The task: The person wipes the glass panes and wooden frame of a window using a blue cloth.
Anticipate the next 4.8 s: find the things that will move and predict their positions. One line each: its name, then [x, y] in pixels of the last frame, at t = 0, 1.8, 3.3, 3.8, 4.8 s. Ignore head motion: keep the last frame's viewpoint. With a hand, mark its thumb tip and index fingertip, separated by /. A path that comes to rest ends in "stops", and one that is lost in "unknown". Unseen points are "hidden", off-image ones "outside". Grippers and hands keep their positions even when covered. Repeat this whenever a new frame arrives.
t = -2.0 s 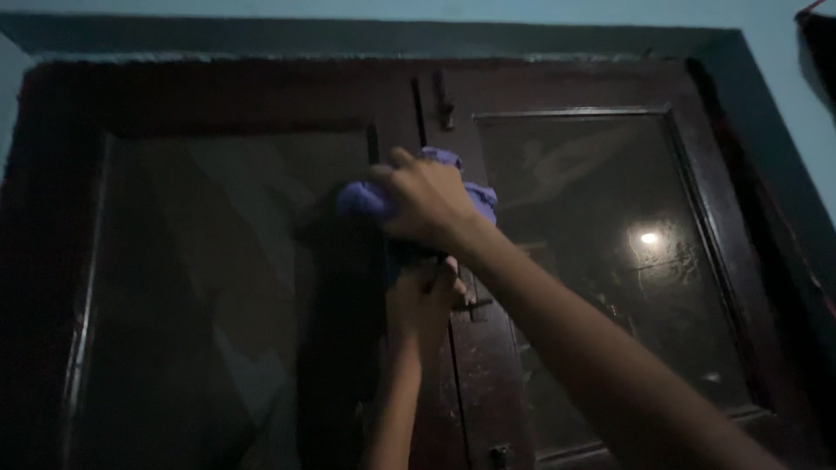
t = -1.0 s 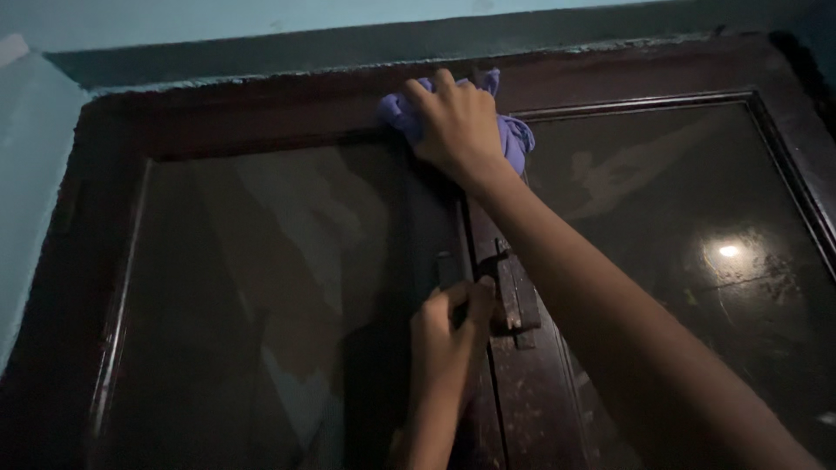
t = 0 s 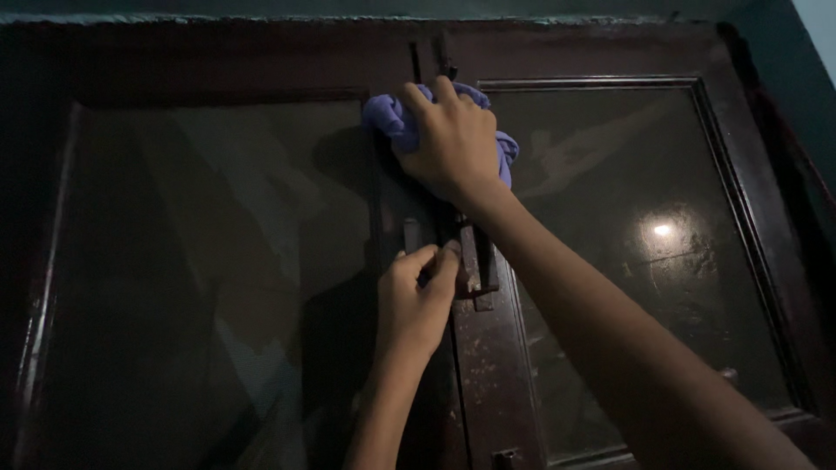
blue-purple cloth: [439, 133] [431, 136] [539, 116] [540, 104] [434, 133]
left hand: [450, 252]/[454, 289] [453, 243]/[460, 279] [387, 100]/[374, 100] [383, 217]/[372, 212] [407, 208]/[430, 231]
right hand: [399, 143]/[406, 89] [398, 148]/[414, 101] [561, 56]/[559, 61] [538, 69]/[565, 43] [436, 138]/[426, 76]

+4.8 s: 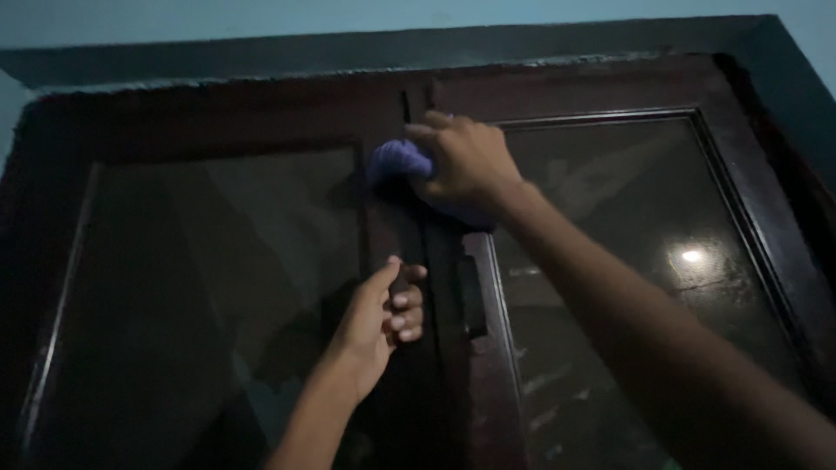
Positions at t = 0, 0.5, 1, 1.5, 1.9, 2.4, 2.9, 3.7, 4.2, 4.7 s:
blue-purple cloth: [425, 176] [477, 114] [474, 127] [500, 138] [477, 126] [519, 116] [615, 106] [689, 119] [549, 104] [537, 107]
left hand: [394, 252]/[418, 275] [407, 258]/[417, 283] [406, 261]/[417, 284] [407, 256]/[421, 291] [410, 258]/[425, 288] [411, 257]/[416, 283] [403, 260]/[406, 280] [390, 260]/[401, 283] [378, 247]/[398, 286] [341, 183]/[326, 149]
right hand: [427, 181]/[414, 124] [471, 103]/[488, 54] [469, 86]/[481, 71] [463, 97]/[480, 82] [442, 101]/[453, 70] [494, 86]/[509, 43] [588, 82]/[630, 31] [653, 90]/[688, 53] [507, 95]/[524, 43] [507, 106]/[508, 56]

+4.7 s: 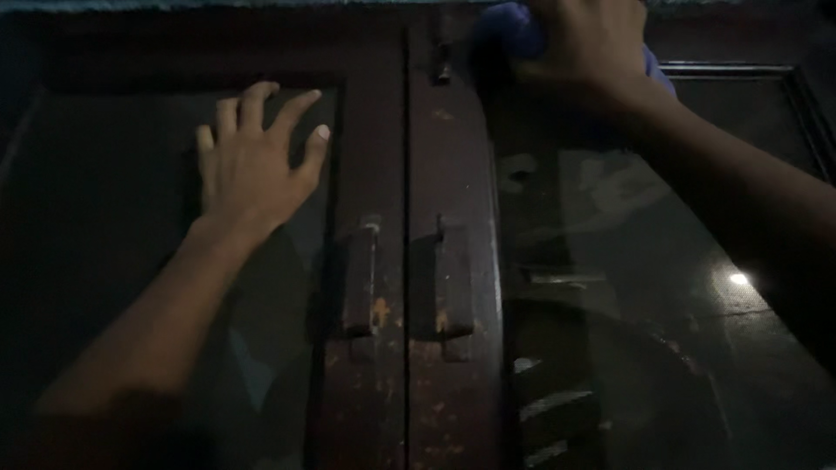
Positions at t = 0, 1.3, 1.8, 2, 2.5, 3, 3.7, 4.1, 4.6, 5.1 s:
blue-purple cloth: [568, 68] [573, 42] [342, 64] [404, 84] [366, 56] [334, 42] outside [208, 62] [54, 75] [323, 66]
left hand: [316, 143]/[302, 100] [218, 193]/[222, 136] [174, 211]/[188, 154] [142, 236]/[155, 181] [91, 238]/[104, 183] [85, 238]/[96, 186] [89, 238]/[105, 186] [67, 243]/[87, 185] [86, 244]/[90, 212] [64, 240]/[88, 191]
right hand: [530, 67]/outside [427, 49]/[454, 1] [309, 79]/[290, 29] [321, 84]/[326, 24] [273, 59]/[290, 15] [242, 58]/[248, 1] outside [150, 49]/[186, 10] outside [285, 53]/[309, 17]

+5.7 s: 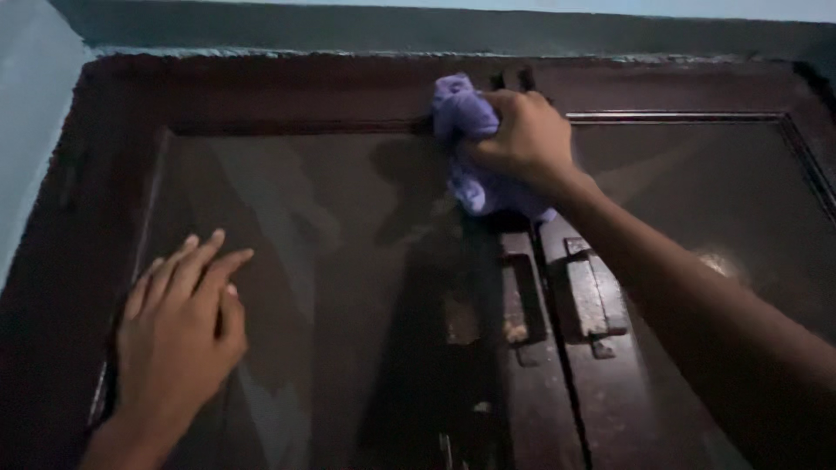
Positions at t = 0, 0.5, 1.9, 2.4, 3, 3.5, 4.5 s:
blue-purple cloth: [481, 150] [520, 164] [626, 199] [642, 233] [731, 255] outside [611, 357]
left hand: [233, 287]/[241, 253] [504, 266]/[502, 299] [545, 262]/[532, 288] [551, 255]/[535, 282] [546, 278]/[542, 289] [539, 270]/[540, 281] [537, 274]/[527, 290]
right hand: [468, 145]/[477, 107] [515, 144]/[514, 124] [632, 193]/[651, 149] [620, 256]/[643, 197] [739, 215]/[729, 199] outside [614, 420]/[648, 286]

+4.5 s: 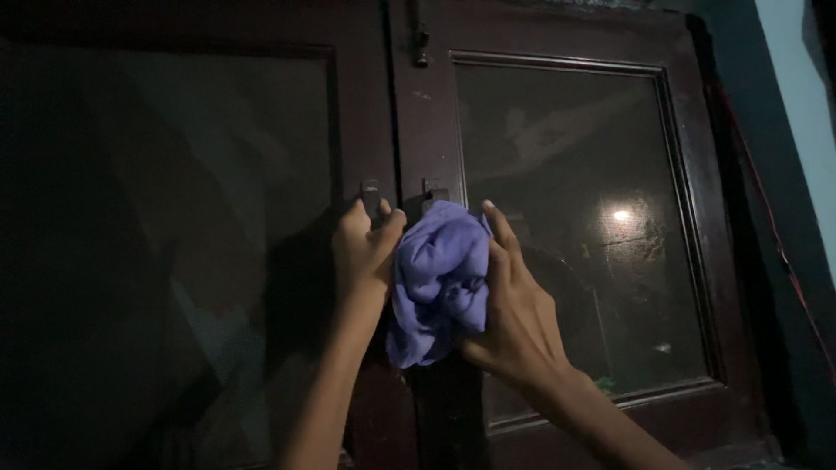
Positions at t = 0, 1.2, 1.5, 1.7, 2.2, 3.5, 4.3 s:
blue-purple cloth: [439, 281] [512, 170] [504, 190] [565, 187] [549, 185] [651, 179] [664, 241]
right hand: [440, 330]/[470, 223] [516, 179]/[508, 133] [511, 198]/[494, 166] [574, 187]/[566, 149] [544, 187]/[546, 148] [639, 184]/[646, 147] [657, 247]/[667, 201]

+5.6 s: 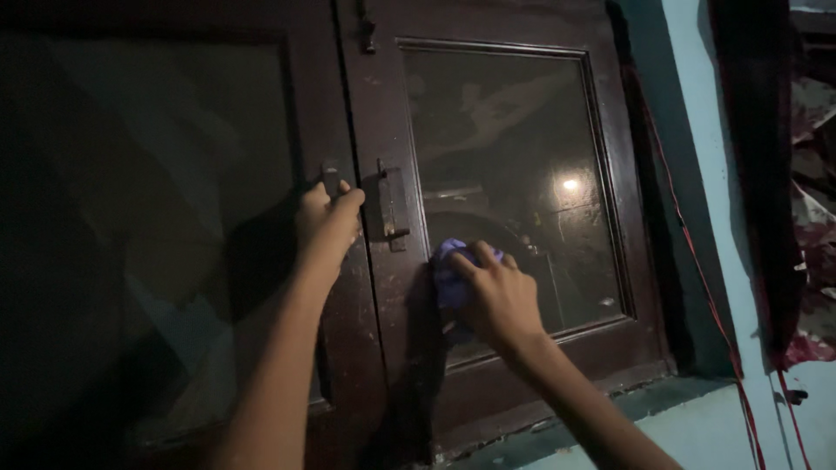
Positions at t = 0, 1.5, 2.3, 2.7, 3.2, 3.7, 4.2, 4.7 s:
blue-purple cloth: [460, 285] [452, 359] [422, 91] [471, 62] [574, 118] [593, 207] [604, 304] [457, 332]
right hand: [464, 310]/[449, 259] [447, 370]/[438, 326] [409, 90]/[423, 47] [467, 66]/[477, 17] [576, 107]/[584, 78] [583, 204]/[593, 170] [593, 295]/[616, 275] [450, 335]/[484, 294]

